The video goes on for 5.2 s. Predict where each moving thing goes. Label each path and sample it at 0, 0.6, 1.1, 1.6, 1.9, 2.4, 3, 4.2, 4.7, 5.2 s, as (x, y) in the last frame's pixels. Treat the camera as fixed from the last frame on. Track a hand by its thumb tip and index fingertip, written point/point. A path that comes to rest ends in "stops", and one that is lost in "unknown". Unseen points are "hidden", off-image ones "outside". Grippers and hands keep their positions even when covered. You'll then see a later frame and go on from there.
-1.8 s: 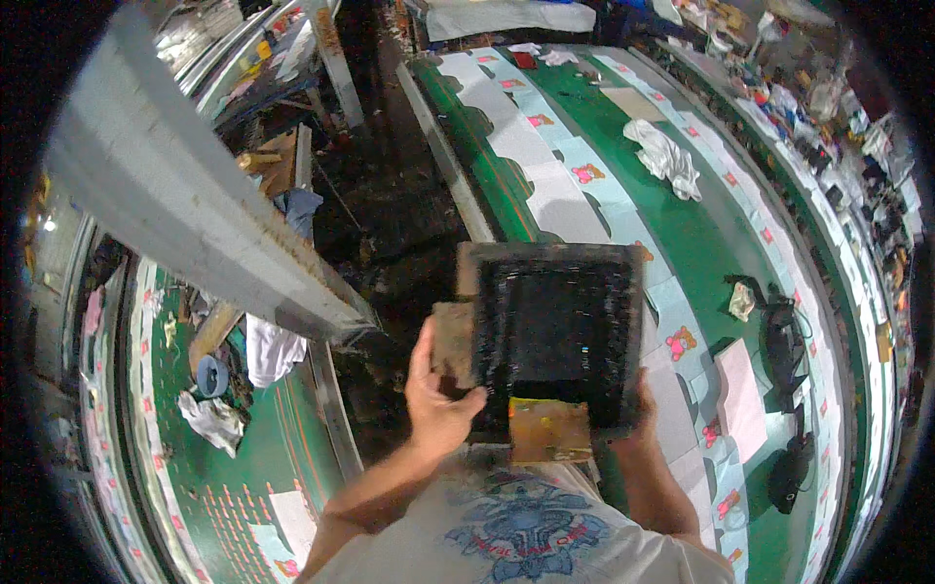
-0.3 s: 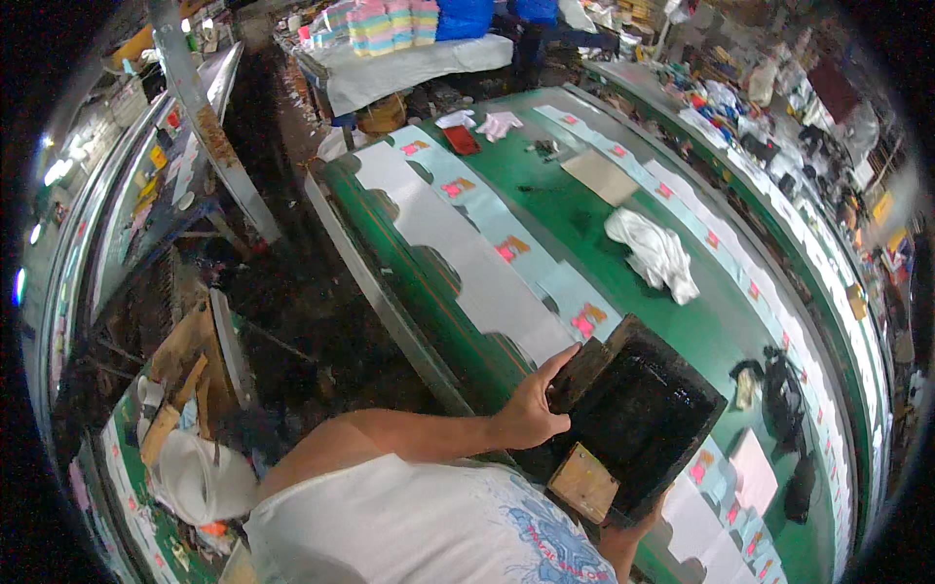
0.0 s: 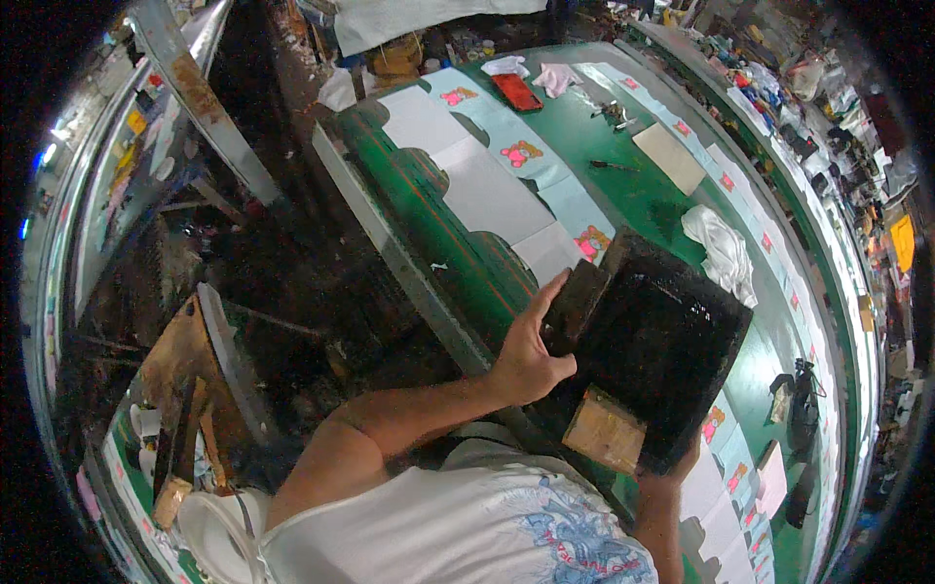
black screen-printing frame: (649, 356) (600, 295) (622, 302) (569, 229) (456, 158) (409, 140) (411, 136) (407, 143) (468, 201) (479, 214)
wooden squeegee: (605, 431) (551, 388) (569, 384) (511, 283) (397, 187) (361, 162) (367, 155) (360, 149) (415, 234) (426, 238)
left hand: (572, 359)/(568, 274) (502, 294)/(505, 205) (533, 288)/(538, 201) (489, 202)/(500, 141) (396, 135)/(419, 94) (370, 136)/(395, 100) (373, 136)/(399, 105) (372, 129)/(395, 91) (422, 195)/(446, 142) (430, 203)/(455, 153)
right hand: (701, 418)/(682, 385) (670, 367)/(654, 336) (658, 391)/(656, 362) (612, 317)/(605, 295) (481, 234)/(482, 234) (388, 197)/(414, 174) (362, 171)/(372, 148) (351, 171)/(362, 146) (406, 266)/(418, 236) (423, 268)/(439, 235)

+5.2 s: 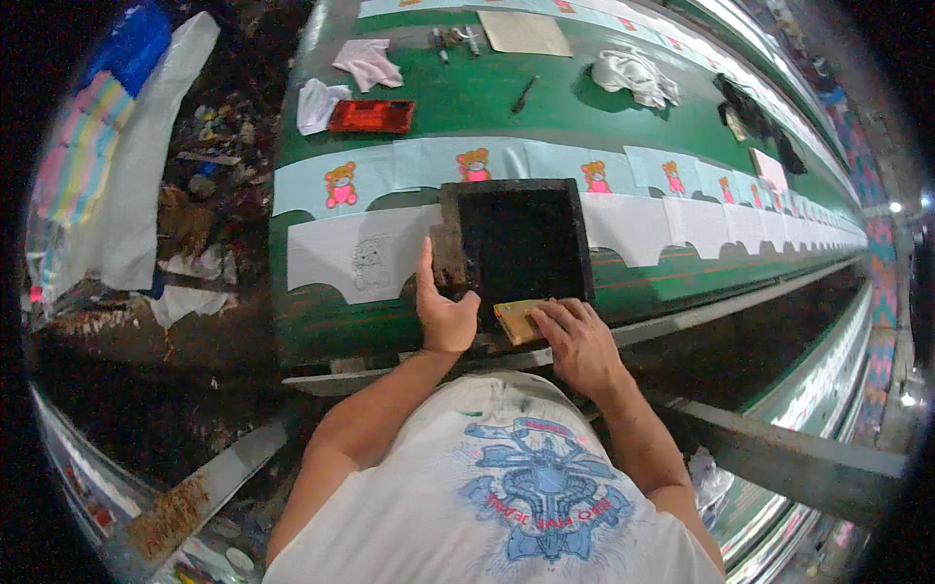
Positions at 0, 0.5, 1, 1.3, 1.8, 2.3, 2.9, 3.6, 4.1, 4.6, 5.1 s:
black screen-printing frame: (519, 255) (511, 257) (517, 256) (514, 257) (517, 258) (521, 256) (635, 249) (635, 247) (634, 245) (664, 245) (705, 243)
wooden squeegee: (524, 320) (565, 206) (520, 219) (507, 207) (514, 298) (524, 319) (642, 305) (638, 218) (640, 285) (677, 296) (715, 290)
left hand: (467, 292)/(424, 235) (474, 275)/(435, 235) (461, 270)/(430, 232) (449, 271)/(419, 233) (461, 277)/(419, 237) (467, 294)/(424, 237) (596, 280)/(561, 229) (595, 276)/(562, 231) (598, 278)/(566, 228) (633, 280)/(609, 228) (677, 276)/(662, 230)
right hand: (553, 336)/(534, 308) (564, 224)/(573, 215) (537, 229)/(523, 211) (535, 216)/(508, 200) (537, 316)/(507, 292) (548, 336)/(537, 314) (655, 325)/(647, 298) (657, 221)/(644, 212) (658, 306)/(641, 281) (689, 313)/(686, 292) (726, 304)/(720, 286)

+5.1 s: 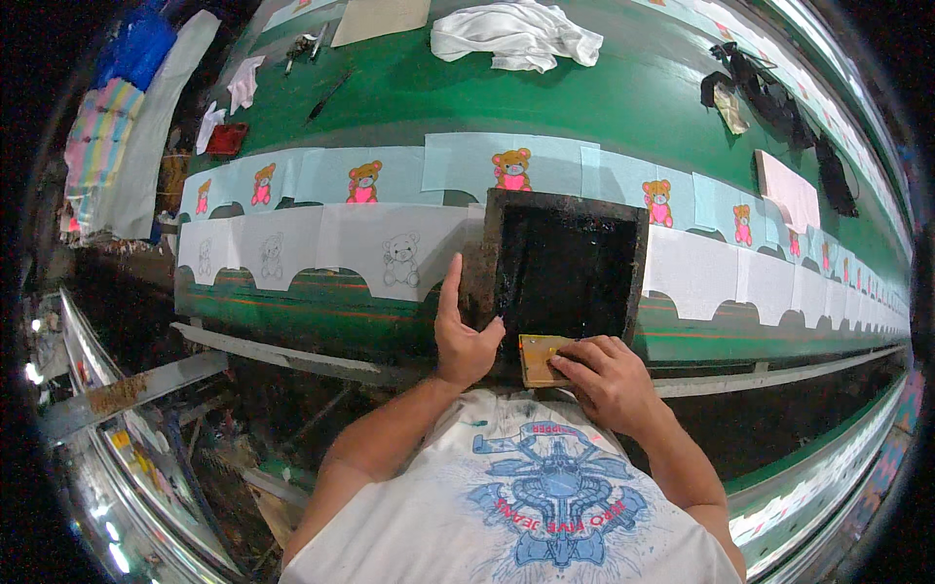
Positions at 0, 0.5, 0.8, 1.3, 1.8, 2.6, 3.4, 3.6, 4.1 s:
black screen-printing frame: (562, 283) (563, 286) (564, 285) (562, 284) (665, 293) (691, 296) (690, 295) (696, 295) (764, 307)
wooden squeegee: (551, 361) (566, 273) (568, 251) (544, 351) (655, 358) (697, 331) (684, 353) (698, 355) (762, 355)
left hand: (495, 321)/(454, 253) (501, 314)/(465, 248) (502, 313)/(467, 250) (497, 315)/(458, 249) (610, 325)/(583, 260) (642, 324)/(619, 263) (637, 326)/(615, 264) (647, 332)/(628, 270) (729, 326)/(724, 275)
right hand: (575, 387)/(555, 359) (610, 280)/(579, 258) (602, 276)/(573, 245) (566, 380)/(549, 349) (669, 382)/(669, 354) (723, 337)/(709, 322) (698, 376)/(690, 351) (708, 373)/(710, 352) (767, 371)/(770, 357)

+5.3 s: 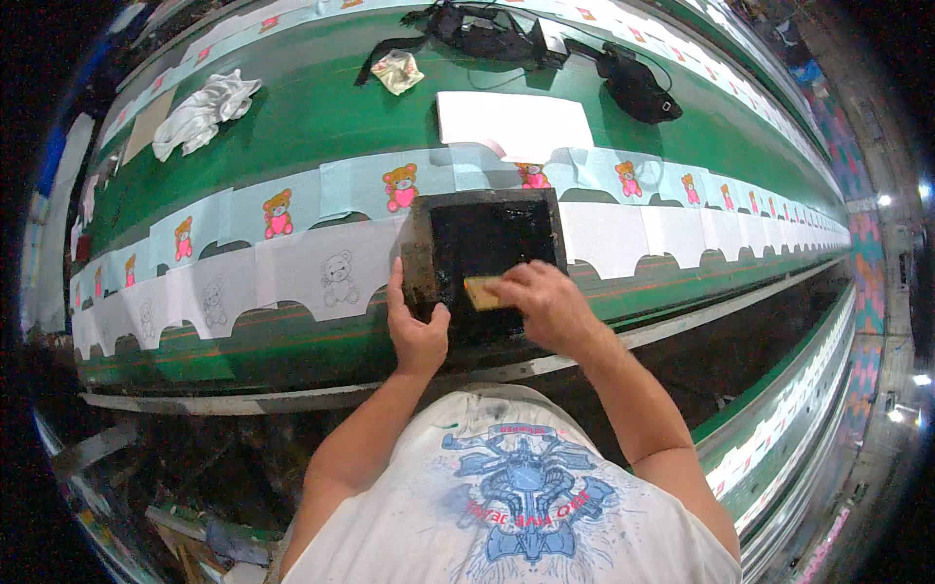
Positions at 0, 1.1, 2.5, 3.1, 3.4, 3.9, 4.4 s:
black screen-printing frame: (489, 269) (614, 258) (594, 257) (667, 252) (676, 250) (681, 249) (684, 250)
wooden squeegee: (491, 292) (621, 316) (615, 310) (678, 300) (690, 296) (690, 278) (684, 238)
left hand: (439, 306)/(396, 258) (568, 287)/(536, 236) (558, 291)/(523, 240) (631, 279)/(618, 232) (647, 277)/(627, 232) (652, 273)/(632, 228) (654, 273)/(634, 230)
right hand: (525, 305)/(491, 284) (637, 334)/(630, 317) (632, 326)/(618, 306) (689, 317)/(690, 299) (701, 310)/(699, 294) (708, 281)/(695, 270) (701, 249)/(687, 233)

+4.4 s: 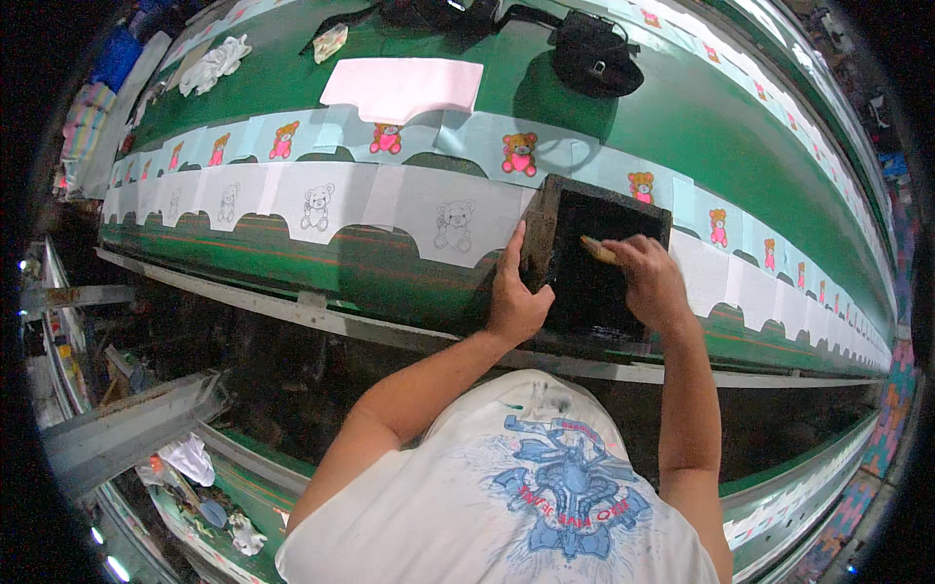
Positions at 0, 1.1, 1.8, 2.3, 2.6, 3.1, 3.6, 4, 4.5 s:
black screen-printing frame: (596, 267) (687, 297) (690, 292) (690, 293) (684, 289) (738, 305) stops
wooden squeegee: (603, 251) (682, 354) (701, 270) (689, 318) (680, 345) (731, 356) (748, 355) (756, 287) (750, 328)
left hand: (543, 285)/(517, 218) (641, 312)/(631, 251) (644, 303)/(631, 251) (647, 309)/(634, 254) (640, 308)/(630, 249) (704, 324)/(701, 272) (716, 321)/(714, 273) (717, 319)/(710, 275) (713, 321)/(708, 279)
right hand: (632, 275)/(609, 244) (686, 373)/(686, 352) (719, 279)/(707, 265) (704, 333)/(695, 310) (691, 367)/(688, 342) (736, 373)/(741, 355) (755, 367)/(752, 354) (768, 295)/(762, 283) (760, 337)/(754, 321)

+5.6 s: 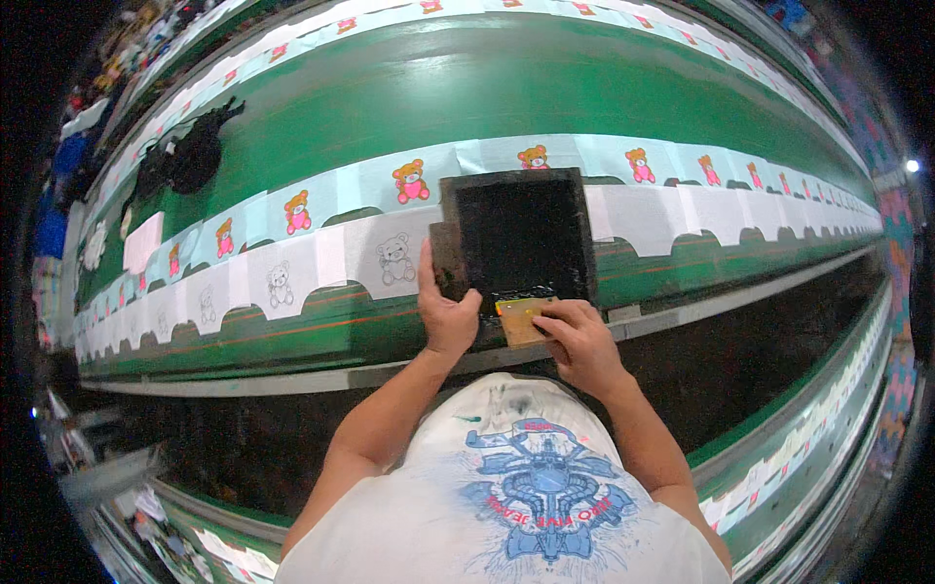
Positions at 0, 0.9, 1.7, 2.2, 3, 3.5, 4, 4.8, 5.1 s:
black screen-printing frame: (517, 253) (534, 252) (532, 250) (622, 238) (643, 238) (648, 236) (651, 233) (715, 232) (717, 232)
wooden squeegee: (526, 321) (528, 209) (541, 306) (634, 294) (648, 217) (653, 261) (662, 289) (729, 278) (730, 268)
left hand: (469, 291)/(426, 238) (485, 280)/(447, 236) (487, 288)/(443, 236) (580, 275)/(544, 223) (608, 264)/(571, 220) (610, 265)/(577, 222) (619, 268)/(588, 216) (691, 255)/(668, 211) (692, 255)/(669, 212)
right hand: (551, 344)/(537, 319) (560, 211)/(536, 198) (568, 324)/(546, 301) (655, 314)/(647, 289) (672, 218)/(654, 212) (678, 270)/(658, 253) (680, 304)/(673, 282) (739, 289)/(733, 273) (744, 270)/(734, 262)

